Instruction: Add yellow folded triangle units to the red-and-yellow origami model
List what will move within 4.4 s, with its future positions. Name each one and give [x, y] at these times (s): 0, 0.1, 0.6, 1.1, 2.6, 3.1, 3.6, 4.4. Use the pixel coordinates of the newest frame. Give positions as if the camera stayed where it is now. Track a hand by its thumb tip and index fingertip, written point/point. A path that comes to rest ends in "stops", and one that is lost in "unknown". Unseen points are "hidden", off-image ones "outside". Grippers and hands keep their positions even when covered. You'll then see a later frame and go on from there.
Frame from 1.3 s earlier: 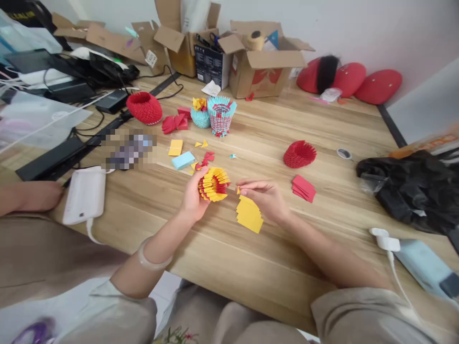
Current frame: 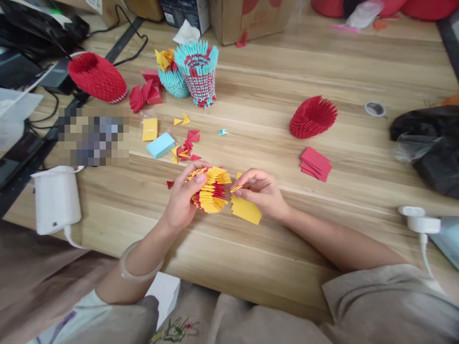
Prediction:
left hand: [208, 171]/[211, 169] [207, 171]/[211, 169] [207, 183]/[212, 172] [206, 188]/[212, 174] [218, 186]/[219, 175] [205, 171]/[208, 167] [213, 174]/[212, 169] [218, 179]/[216, 172]
right hand: [234, 193]/[239, 187] [233, 194]/[235, 187] [232, 195]/[236, 187] [232, 195]/[235, 189] [230, 189]/[248, 190] [228, 186]/[234, 182] [226, 184]/[233, 184] [228, 183]/[233, 186]

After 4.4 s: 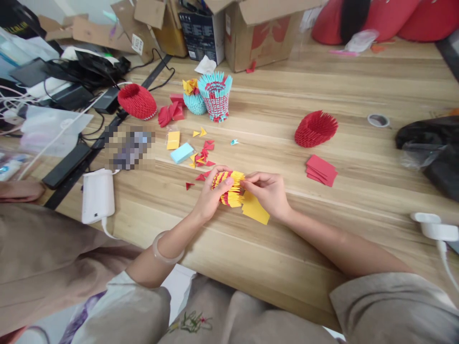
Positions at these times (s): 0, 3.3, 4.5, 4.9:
red-and-yellow origami model: [229, 187] [166, 161] [223, 186] [223, 186]
yellow folded triangle unit: [201, 162] hidden [239, 195] [239, 195]
left hand: [232, 178]/[230, 173] [140, 146]/[156, 146] [219, 180]/[223, 170] [220, 182]/[224, 170]

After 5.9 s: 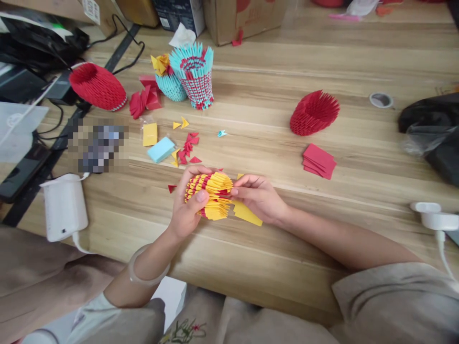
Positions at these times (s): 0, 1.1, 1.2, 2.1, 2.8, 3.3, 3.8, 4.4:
red-and-yellow origami model: [211, 194] [208, 197] [208, 197] [213, 195] [208, 194] [200, 191] [191, 181] [205, 192]
yellow folded triangle unit: [184, 122] [184, 122] [184, 122] [184, 122] [184, 122] [184, 122] [184, 124] [238, 191]
left hand: [204, 193]/[210, 174] [202, 200]/[207, 177] [204, 200]/[208, 175] [223, 196]/[215, 179] [215, 193]/[210, 177] [200, 181]/[200, 173] [174, 163]/[185, 168] [190, 178]/[199, 171]
right hand: [230, 193]/[236, 188] [230, 193]/[236, 188] [230, 193]/[236, 188] [226, 192]/[243, 190] [221, 193]/[231, 185] [219, 166]/[223, 175] [184, 118]/[181, 122] [235, 202]/[238, 187]

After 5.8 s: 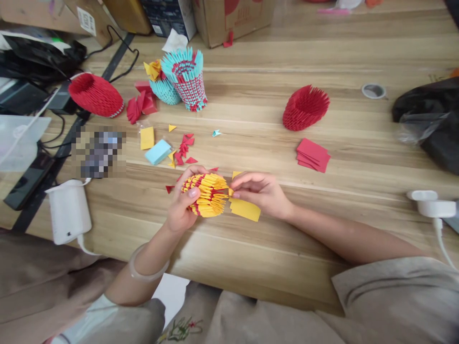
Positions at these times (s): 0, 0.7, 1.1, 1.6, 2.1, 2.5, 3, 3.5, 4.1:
red-and-yellow origami model: [207, 194] [208, 199] [208, 200] [210, 203] [210, 202] [211, 202] [210, 203] [209, 198] [207, 199]
left hand: [199, 188]/[207, 175] [200, 201]/[211, 181] [202, 204]/[211, 181] [206, 210]/[213, 184] [204, 212]/[211, 184] [205, 208]/[211, 183] [205, 207]/[212, 184] [202, 194]/[211, 180] [206, 198]/[209, 180]
right hand: [234, 198]/[233, 188] [232, 201]/[233, 195] [232, 200]/[234, 195] [232, 199]/[234, 194] stops

